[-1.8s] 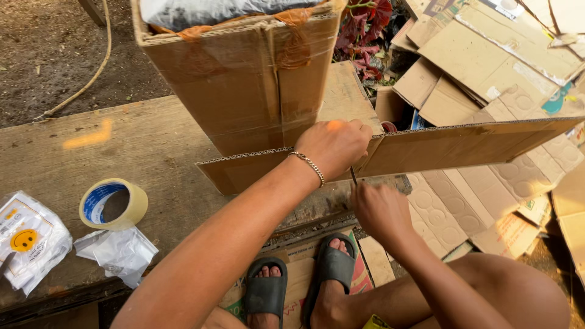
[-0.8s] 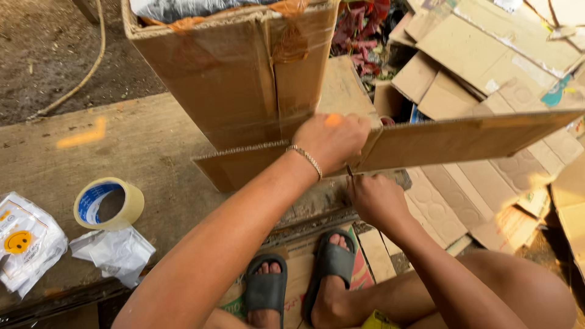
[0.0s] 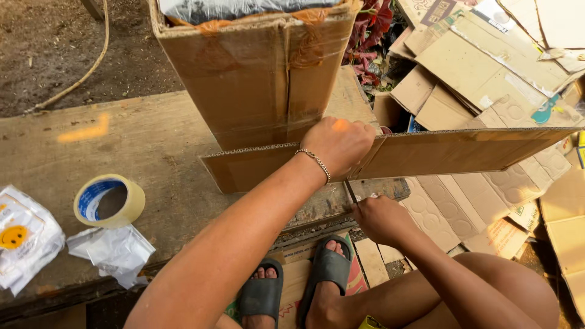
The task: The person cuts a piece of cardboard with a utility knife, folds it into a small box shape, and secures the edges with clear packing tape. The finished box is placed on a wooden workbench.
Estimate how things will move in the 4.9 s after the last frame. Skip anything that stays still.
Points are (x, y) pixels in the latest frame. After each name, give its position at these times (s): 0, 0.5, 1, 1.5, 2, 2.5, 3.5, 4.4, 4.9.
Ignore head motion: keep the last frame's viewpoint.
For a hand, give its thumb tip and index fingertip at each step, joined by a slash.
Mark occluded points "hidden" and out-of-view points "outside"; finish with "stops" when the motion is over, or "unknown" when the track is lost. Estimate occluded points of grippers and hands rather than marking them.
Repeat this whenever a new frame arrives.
dark knife blade: (351, 193) (352, 196) (513, 206) (473, 173) (484, 178) (450, 164) (426, 100) (431, 126) (422, 110)
folded brown cardboard piece: (270, 165) (271, 167) (275, 165) (333, 220) (392, 145) (384, 152) (387, 156) (412, 154) (409, 165)
long brown cardboard strip: (462, 151) (465, 154) (474, 152) (403, 242) stops
left hand: (354, 148)/(358, 140) (358, 144)/(359, 140) (371, 161)/(369, 156) (395, 168)/(371, 151) (383, 112)/(382, 98) (369, 130)/(358, 118) (372, 146)/(369, 108) (408, 133)/(414, 120) (402, 143)/(407, 138)
right hand: (352, 209)/(366, 219) (358, 216)/(370, 225) (478, 212)/(461, 214) (445, 194)/(436, 213) (459, 194)/(438, 213) (442, 187)/(430, 205) (417, 134)/(425, 158) (416, 159)/(425, 175) (427, 139)/(430, 164)

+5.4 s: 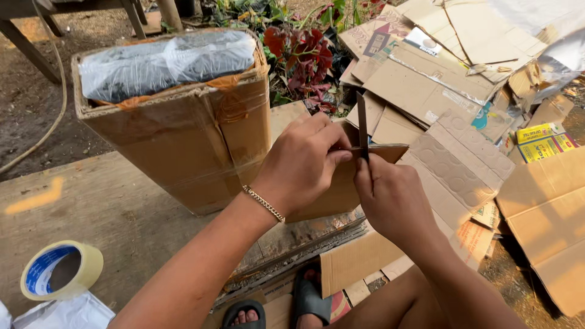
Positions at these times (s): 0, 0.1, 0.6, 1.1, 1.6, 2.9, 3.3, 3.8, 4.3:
dark knife blade: (363, 128) (369, 133) (366, 171) (356, 142) (353, 121) (360, 179) (361, 169) (357, 165) (351, 182)
left hand: (344, 155)/(342, 149) (347, 155)/(343, 150) (350, 160)/(340, 157) (344, 152)/(340, 150) (347, 145)/(334, 136) (365, 148)/(354, 143) (362, 155)/(350, 150) (367, 147)/(356, 142) (366, 149)/(353, 146)
right hand: (360, 164)/(366, 175) (365, 170)/(370, 180) (361, 200)/(370, 212) (360, 168)/(374, 187) (352, 155)/(365, 172) (355, 202)/(367, 217) (368, 181)/(389, 209) (350, 172)/(364, 188) (344, 201)/(350, 212)

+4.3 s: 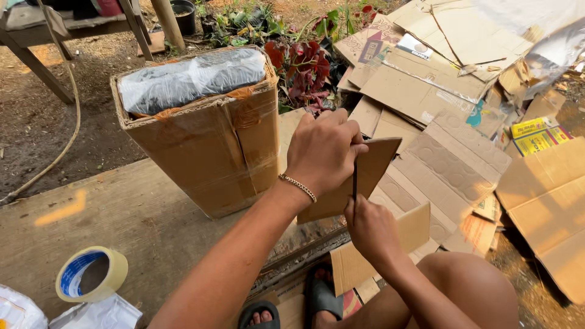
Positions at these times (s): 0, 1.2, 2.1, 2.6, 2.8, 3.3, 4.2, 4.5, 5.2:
dark knife blade: (355, 181) (374, 178) hidden hidden hidden (349, 234) hidden hidden (344, 184)
folded brown cardboard piece: (348, 183) (363, 184) (336, 284) (314, 318) (308, 324) (345, 277) (348, 180) (336, 181) (334, 179)
left hand: (366, 148)/(354, 146) (382, 161)/(361, 151) (346, 192)/(332, 195) (319, 237)/(305, 243) (325, 243)/(304, 251) (359, 189)/(347, 192) (358, 159)/(353, 150) (360, 156)/(347, 143) (360, 143)/(349, 124)
right hand: (349, 199)/(356, 210) (379, 188)/(395, 209) (342, 222)/(352, 229) (311, 266)/(321, 267) (313, 274)/(321, 272) (347, 236)/(362, 251) (349, 180)/(361, 195) (341, 177)/(354, 187) (338, 203)/(347, 211)

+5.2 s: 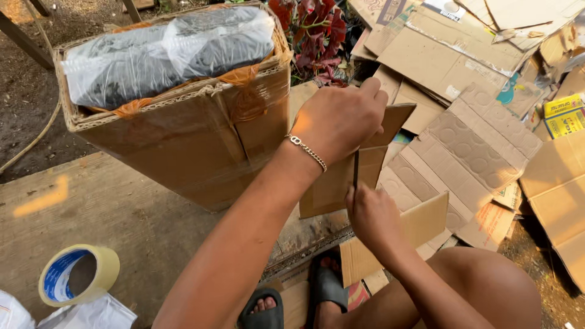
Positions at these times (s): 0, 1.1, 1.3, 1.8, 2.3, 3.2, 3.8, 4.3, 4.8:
dark knife blade: (356, 170) (364, 178) (363, 181) (374, 173) (353, 179) (349, 171) (357, 172) (357, 169) (356, 167)
left hand: (381, 128)/(370, 105) (399, 132)/(371, 130) (402, 130)/(374, 127) (399, 131)/(364, 124) (389, 137)/(355, 132) (377, 151)/(355, 124) (392, 148)/(359, 135) (397, 136)/(363, 126) (394, 130)/(363, 122)
right hand: (349, 191)/(357, 199) (358, 195)/(366, 206) (358, 200)/(369, 215) (382, 192)/(404, 216) (352, 193)/(368, 214) (343, 187)/(353, 199) (364, 182)/(380, 205) (355, 167)/(367, 185) (351, 180)/(359, 195)

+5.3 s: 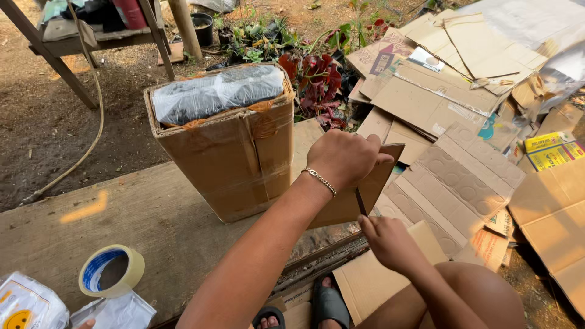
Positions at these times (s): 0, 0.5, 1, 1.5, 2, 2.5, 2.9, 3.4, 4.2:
dark knife blade: (361, 203) (364, 194) (354, 189) (351, 219) (377, 262) (364, 268) (363, 248) (362, 253) (363, 232)
folded brown cardboard piece: (349, 192) (351, 192) (344, 190) (339, 211) (363, 244) (352, 280) (363, 271) (360, 268) (362, 262)
left hand: (392, 161)/(361, 153) (370, 176)/(363, 161) (387, 164)/(361, 146) (371, 179)/(348, 162) (397, 199)/(366, 187) (352, 209)/(334, 206) (349, 201)/(335, 202) (356, 200)/(340, 203) (358, 191)/(344, 194)
right hand: (361, 220)/(367, 232) (371, 203)/(388, 223) (351, 193)/(360, 209) (350, 227)/(358, 240) (375, 279)/(386, 292) (370, 279)/(390, 292) (366, 249)/(387, 256) (358, 249)/(381, 250) (352, 237)/(376, 247)

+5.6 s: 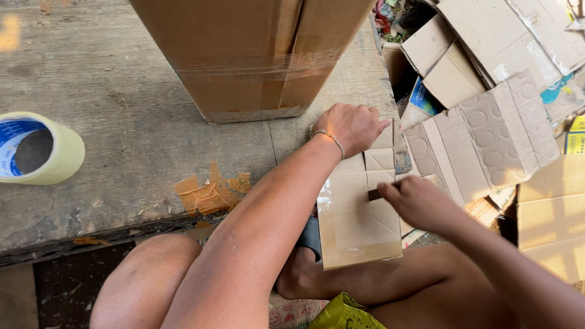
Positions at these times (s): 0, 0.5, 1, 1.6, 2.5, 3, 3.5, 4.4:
dark knife blade: (378, 193) (370, 189) (371, 195) (381, 211) (377, 201) (367, 193) (368, 201) (361, 192)
folded brown cardboard piece: (357, 196) (351, 194) (351, 193) (355, 190) (355, 184) (350, 181) (348, 184) (353, 168)
left hand: (389, 122)/(367, 123) (380, 122)/(359, 122) (382, 119)/(361, 121) (381, 117)/(359, 122) (375, 108)/(353, 113) (374, 109)/(353, 115) (372, 106)/(353, 115) (374, 107)/(359, 117)
right hand: (382, 189)/(396, 204) (360, 190)/(376, 204) (371, 198)/(376, 216) (388, 228)/(393, 249) (380, 206)/(383, 222) (364, 194)/(376, 210) (369, 207)/(374, 229) (364, 190)/(384, 212)

